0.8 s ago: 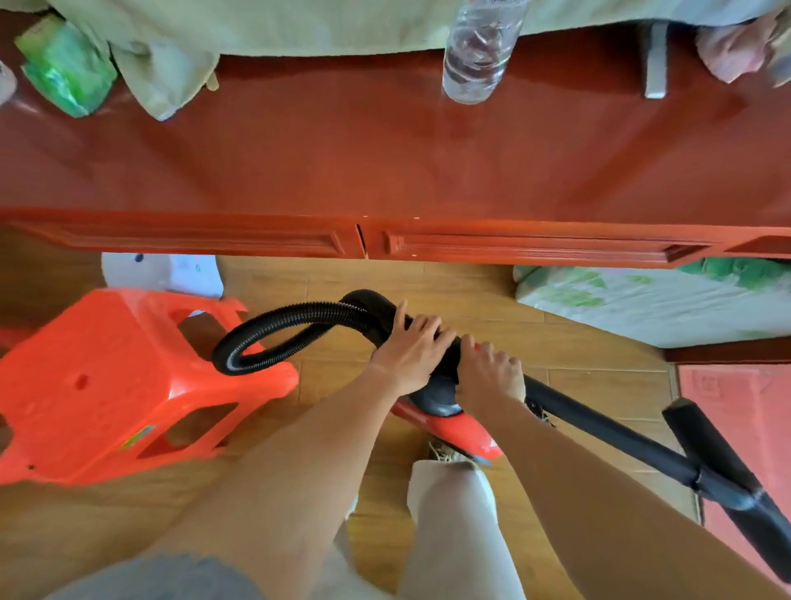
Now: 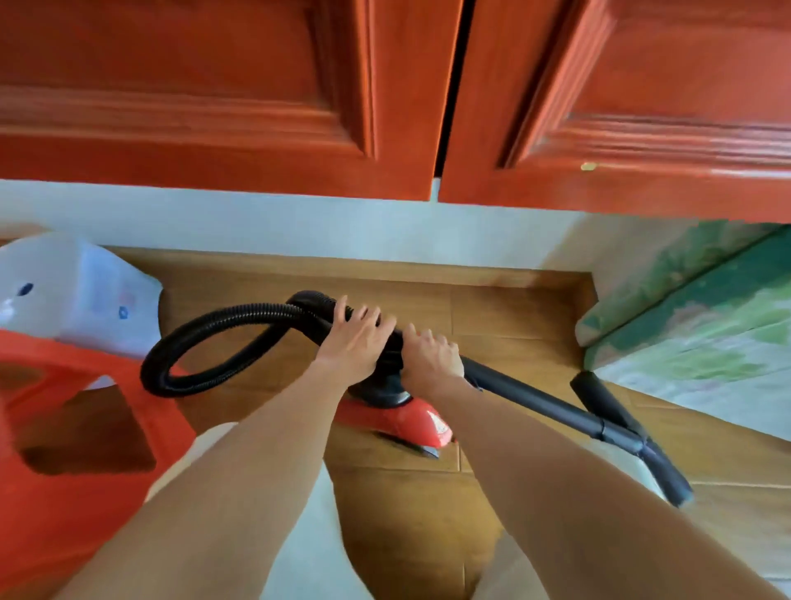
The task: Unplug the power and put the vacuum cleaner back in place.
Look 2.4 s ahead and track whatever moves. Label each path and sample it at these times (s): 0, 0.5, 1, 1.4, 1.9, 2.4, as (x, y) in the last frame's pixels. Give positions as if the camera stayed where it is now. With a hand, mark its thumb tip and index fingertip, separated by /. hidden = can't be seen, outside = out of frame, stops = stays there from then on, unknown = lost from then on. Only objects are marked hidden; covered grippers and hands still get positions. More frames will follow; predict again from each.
red and black vacuum cleaner with hose and wand: (383, 396) (367, 350) (378, 336) (368, 327) (386, 324) (395, 323)
left hand: (365, 347)/(387, 317) (341, 310)/(353, 286) (351, 297)/(360, 271) (328, 288)/(337, 269) (366, 285)/(376, 261) (375, 294)/(373, 260)
right hand: (409, 371)/(409, 338) (384, 321)/(381, 293) (391, 307)/(386, 277) (373, 297)/(363, 266) (405, 287)/(401, 272) (433, 307)/(451, 287)

